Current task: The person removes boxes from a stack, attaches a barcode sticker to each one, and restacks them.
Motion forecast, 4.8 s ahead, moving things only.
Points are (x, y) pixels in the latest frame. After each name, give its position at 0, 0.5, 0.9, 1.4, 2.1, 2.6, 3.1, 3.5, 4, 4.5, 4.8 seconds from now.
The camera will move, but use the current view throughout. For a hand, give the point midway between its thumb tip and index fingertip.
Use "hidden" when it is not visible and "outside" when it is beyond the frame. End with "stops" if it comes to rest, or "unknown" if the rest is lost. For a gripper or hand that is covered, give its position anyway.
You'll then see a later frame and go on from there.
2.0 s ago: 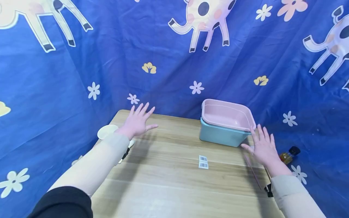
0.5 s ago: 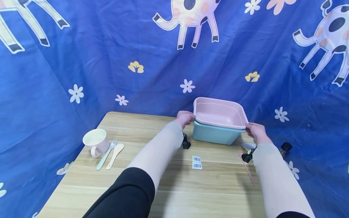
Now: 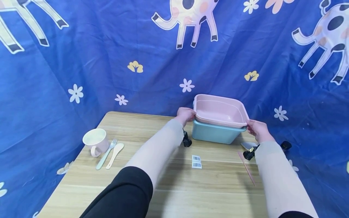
pink plastic tub: (220, 112) (224, 102) (218, 88) (177, 86) (153, 112) (156, 121) stops
white barcode sticker: (196, 159) (196, 159) (196, 159) (196, 159) (196, 159) (196, 159) (196, 159) (196, 159) (196, 159) (192, 160) (189, 155)
white barcode sticker: (197, 165) (197, 165) (197, 165) (197, 165) (197, 165) (197, 165) (197, 165) (197, 165) (197, 165) (193, 166) (189, 161)
pale blue sticker backing sheet: (196, 162) (196, 162) (196, 162) (196, 162) (196, 162) (196, 162) (196, 162) (196, 162) (196, 162) (193, 163) (188, 158)
left hand: (187, 113) (187, 101) (177, 85) (135, 85) (113, 112) (118, 122) (118, 121) (139, 143) (176, 161) (181, 165) (179, 159)
right hand: (239, 121) (245, 107) (241, 92) (200, 92) (171, 119) (171, 127) (171, 128) (180, 141) (189, 163) (186, 163) (180, 158)

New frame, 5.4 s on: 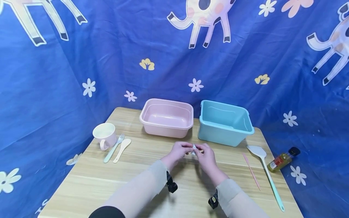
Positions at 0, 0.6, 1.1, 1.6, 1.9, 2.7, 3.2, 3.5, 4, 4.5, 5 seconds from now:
white barcode sticker: (195, 148) (194, 151) (194, 151) (195, 150) (196, 149) (202, 147) (203, 149) (203, 150) (202, 150) (200, 150) (196, 152)
white barcode sticker: (194, 153) (192, 157) (192, 157) (192, 157) (192, 157) (190, 157) (189, 163) (186, 164) stops
pale blue sticker backing sheet: (194, 150) (192, 155) (193, 154) (193, 154) (193, 153) (190, 154) (189, 159) (187, 160) stops
left hand: (185, 148) (184, 152) (184, 153) (182, 153) (180, 153) (178, 154) (176, 160) (174, 160) (170, 160) (179, 149) (188, 149)
right hand: (185, 148) (184, 150) (185, 151) (188, 150) (190, 149) (198, 147) (200, 150) (199, 150) (198, 150) (195, 150) (189, 152)

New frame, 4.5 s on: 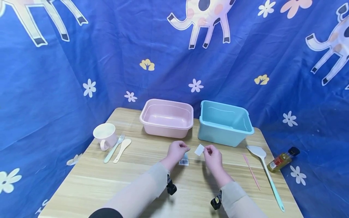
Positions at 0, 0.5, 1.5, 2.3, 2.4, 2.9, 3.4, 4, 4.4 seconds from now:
white barcode sticker: (200, 150) (196, 152) (198, 153) (209, 148) (210, 148) (217, 145) (221, 139) (223, 137) (223, 136)
left hand: (179, 149) (188, 149) (185, 154) (196, 147) (198, 147) (204, 145) (210, 143) stops
right hand: (195, 150) (189, 152) (194, 153) (205, 148) (206, 148) (213, 145) (216, 140) (217, 137) (217, 137)

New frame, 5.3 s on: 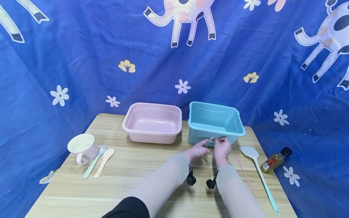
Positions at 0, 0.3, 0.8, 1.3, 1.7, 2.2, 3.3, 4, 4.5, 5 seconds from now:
left hand: (202, 146) (201, 147) (203, 145) (203, 145) (203, 145) (204, 145) (204, 145) (205, 144) (203, 144) (172, 153)
right hand: (208, 140) (208, 140) (208, 139) (209, 139) (210, 140) (212, 141) (207, 142) (207, 143) (204, 144) (178, 155)

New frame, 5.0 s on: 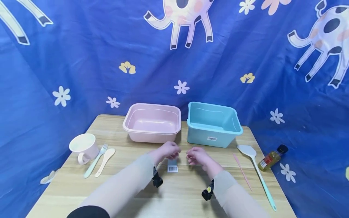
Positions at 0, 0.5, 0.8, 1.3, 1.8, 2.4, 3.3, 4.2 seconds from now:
white barcode sticker: (173, 169) (169, 170) (169, 171) (173, 159) (175, 159) (178, 159) (184, 155) (187, 153)
pale blue sticker backing sheet: (173, 165) (170, 166) (170, 167) (171, 154) (172, 153) (173, 154) (169, 155) (167, 170)
left hand: (172, 152) (158, 166) (159, 167) (163, 158) (164, 158) (162, 159) (156, 158) (156, 160)
right hand: (178, 154) (163, 168) (162, 169) (164, 160) (165, 158) (171, 158) (180, 156) (183, 154)

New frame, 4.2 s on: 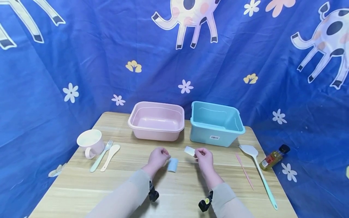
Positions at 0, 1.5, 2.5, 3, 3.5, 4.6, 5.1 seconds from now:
white barcode sticker: (190, 151) (181, 155) (173, 152) (164, 153) (156, 147) (155, 138) (155, 138)
left hand: (160, 156) (173, 157) (160, 152) (150, 153) (143, 149) (143, 139) (144, 138)
right hand: (186, 152) (174, 155) (169, 154) (159, 154) (151, 150) (148, 142) (148, 142)

